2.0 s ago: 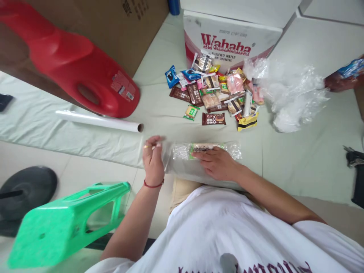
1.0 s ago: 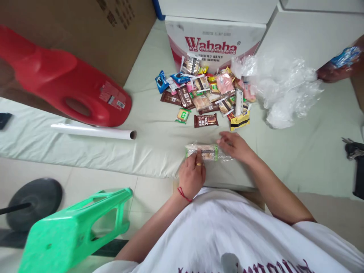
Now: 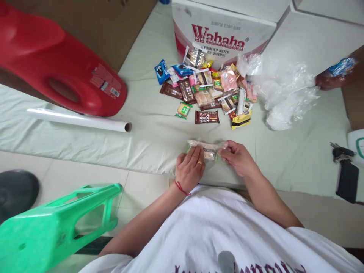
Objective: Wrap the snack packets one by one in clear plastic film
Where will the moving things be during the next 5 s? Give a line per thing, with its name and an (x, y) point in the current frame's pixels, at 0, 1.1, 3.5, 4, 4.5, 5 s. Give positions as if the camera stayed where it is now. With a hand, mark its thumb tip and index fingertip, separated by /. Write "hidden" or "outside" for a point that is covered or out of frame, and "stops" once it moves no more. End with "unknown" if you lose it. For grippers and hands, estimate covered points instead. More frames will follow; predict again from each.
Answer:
film-wrapped green-edged snack bundle: (205, 151) (203, 153) (357, 67) stops
clear plastic film sheet: hidden hidden hidden hidden (256, 102) (223, 123)
crumpled clear plastic film: hidden hidden hidden hidden (270, 97) (234, 123)
left hand: (201, 160)/(206, 149) (203, 162)/(203, 142) (187, 154)/(189, 151) (189, 152)/(190, 150) (199, 146)/(200, 146) (216, 117)/(210, 119)
right hand: (216, 149)/(224, 154) (207, 156)/(200, 146) (350, 82)/(342, 83) (301, 98)/(303, 89) (277, 96)/(276, 100) (241, 118)/(242, 123)

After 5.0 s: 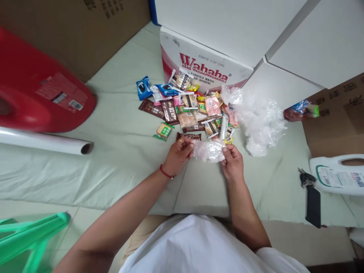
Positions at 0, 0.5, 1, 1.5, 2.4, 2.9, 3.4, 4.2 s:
clear plastic film sheet: (205, 150) (201, 147) (197, 149) (201, 150) (208, 151) (214, 152) (210, 145) (204, 140)
crumpled clear plastic film: (217, 151) (262, 112) (265, 111) (265, 111) (265, 111) (265, 111) hidden hidden
left hand: (198, 145)/(192, 144) (197, 142)/(190, 143) (198, 143)/(193, 148) (203, 147)/(198, 151) (195, 144)/(189, 144) (202, 161)/(207, 158) (203, 154)/(200, 157) (188, 140)/(185, 142)
right hand: (223, 148)/(224, 151) (274, 106)/(282, 104) (200, 151)/(199, 151) (202, 154)/(203, 153) (224, 142)/(225, 146) (227, 142)/(228, 146) (231, 143)/(228, 140) (220, 148)/(222, 152)

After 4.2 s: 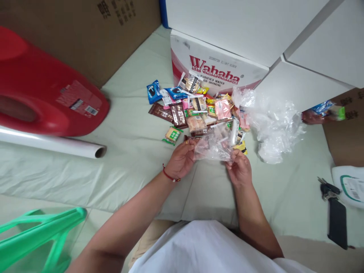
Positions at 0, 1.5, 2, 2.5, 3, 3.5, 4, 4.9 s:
clear plastic film sheet: (213, 146) (208, 156) (206, 160) (208, 159) (216, 166) (216, 182) (211, 179) (206, 172)
left hand: (198, 146)/(194, 148) (200, 143)/(195, 151) (200, 145)/(195, 148) (196, 152)/(193, 136) (207, 162)/(208, 163) (193, 144)/(190, 149) (199, 150)/(192, 151) (198, 146)/(191, 147)
right hand: (231, 154)/(232, 159) (212, 180)/(216, 169) (208, 182)/(201, 182) (217, 179)/(211, 179) (231, 179)/(225, 179) (253, 199)/(246, 200) (269, 191)/(262, 192) (205, 186)/(203, 188)

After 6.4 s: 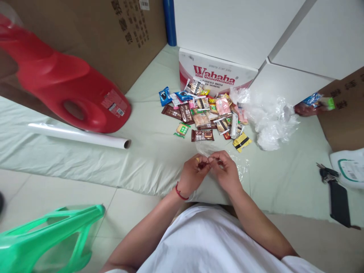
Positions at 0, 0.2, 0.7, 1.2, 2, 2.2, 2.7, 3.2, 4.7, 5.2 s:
clear plastic film sheet: (219, 158) (216, 160) (208, 170) (195, 171) (194, 168) (197, 170) (197, 166) (201, 168) (204, 174) (201, 174)
left hand: (212, 165)/(211, 165) (210, 163)/(208, 163) (183, 148)/(180, 153) (168, 145)/(165, 146) (177, 140)/(172, 131) (182, 167)/(190, 155) (169, 175)/(172, 182) (167, 169)/(168, 177) (186, 154)/(186, 143) (185, 154)/(186, 142)
right hand: (210, 159)/(208, 160) (214, 158)/(213, 160) (228, 162)/(229, 167) (230, 155)/(234, 158) (208, 172)/(200, 174) (207, 171)/(198, 174) (227, 173)/(220, 172) (248, 187)/(241, 193) (171, 223)/(165, 211) (209, 140)/(205, 132)

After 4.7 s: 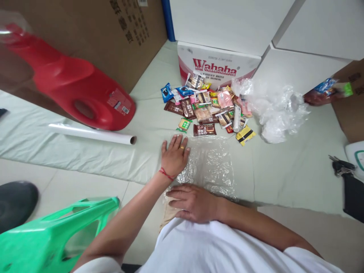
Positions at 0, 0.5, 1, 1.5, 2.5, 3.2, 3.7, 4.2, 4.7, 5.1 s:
clear plastic film sheet: (206, 167) (203, 167) (200, 164) (199, 170) (199, 171) (198, 170) (198, 169) (199, 167) (194, 165) (194, 160)
brown cocoa snack packet: (205, 130) (204, 129) (221, 122) (194, 159) (194, 161) hidden hidden hidden hidden hidden
dark brown snack packet: (209, 121) (209, 121) (209, 121) (209, 121) (204, 136) (196, 161) stops
left hand: (188, 148)/(188, 138) (187, 148)/(188, 136) (185, 145)/(187, 134) (183, 144)/(187, 134) (186, 146)/(186, 135) (183, 144)/(187, 135) (183, 144)/(186, 135) (183, 144)/(186, 135) (175, 146)/(180, 138) (159, 177)/(177, 163)
right hand: (175, 212)/(170, 201) (211, 134)/(207, 126) (217, 131)/(222, 122) (196, 166)/(197, 154) (207, 143)/(199, 134) (199, 168)/(192, 156) (207, 175)/(200, 168) (223, 196)/(215, 194) (219, 158)/(219, 160) (215, 147)/(217, 151)

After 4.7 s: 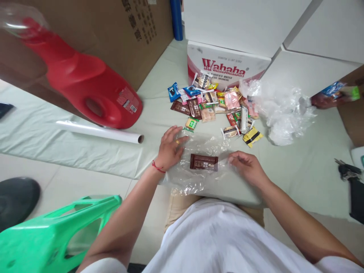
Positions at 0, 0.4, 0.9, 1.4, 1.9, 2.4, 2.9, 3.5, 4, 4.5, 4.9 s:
clear plastic film sheet: (202, 165) (202, 160) (202, 159) (204, 156) (204, 155) (202, 152) (198, 156) (199, 159) (198, 160) (201, 161) (214, 159)
left hand: (183, 146)/(188, 138) (167, 177)/(185, 164) (175, 161)/(178, 161) (175, 151)/(173, 157) (176, 152)/(174, 157) (187, 150)/(172, 123) (187, 152)/(189, 128) (179, 158)/(174, 157) (161, 150)/(158, 155) (174, 157)/(170, 159) (204, 167)/(209, 162)
right hand: (229, 159)/(228, 162) (223, 148)/(225, 152) (225, 147)/(227, 151) (234, 149)/(234, 144) (201, 134)/(200, 137) (198, 131)/(197, 133) (197, 159)/(192, 160) (199, 171)/(189, 169) (199, 177)/(196, 178) (203, 181)/(197, 174) (212, 174)/(206, 174)

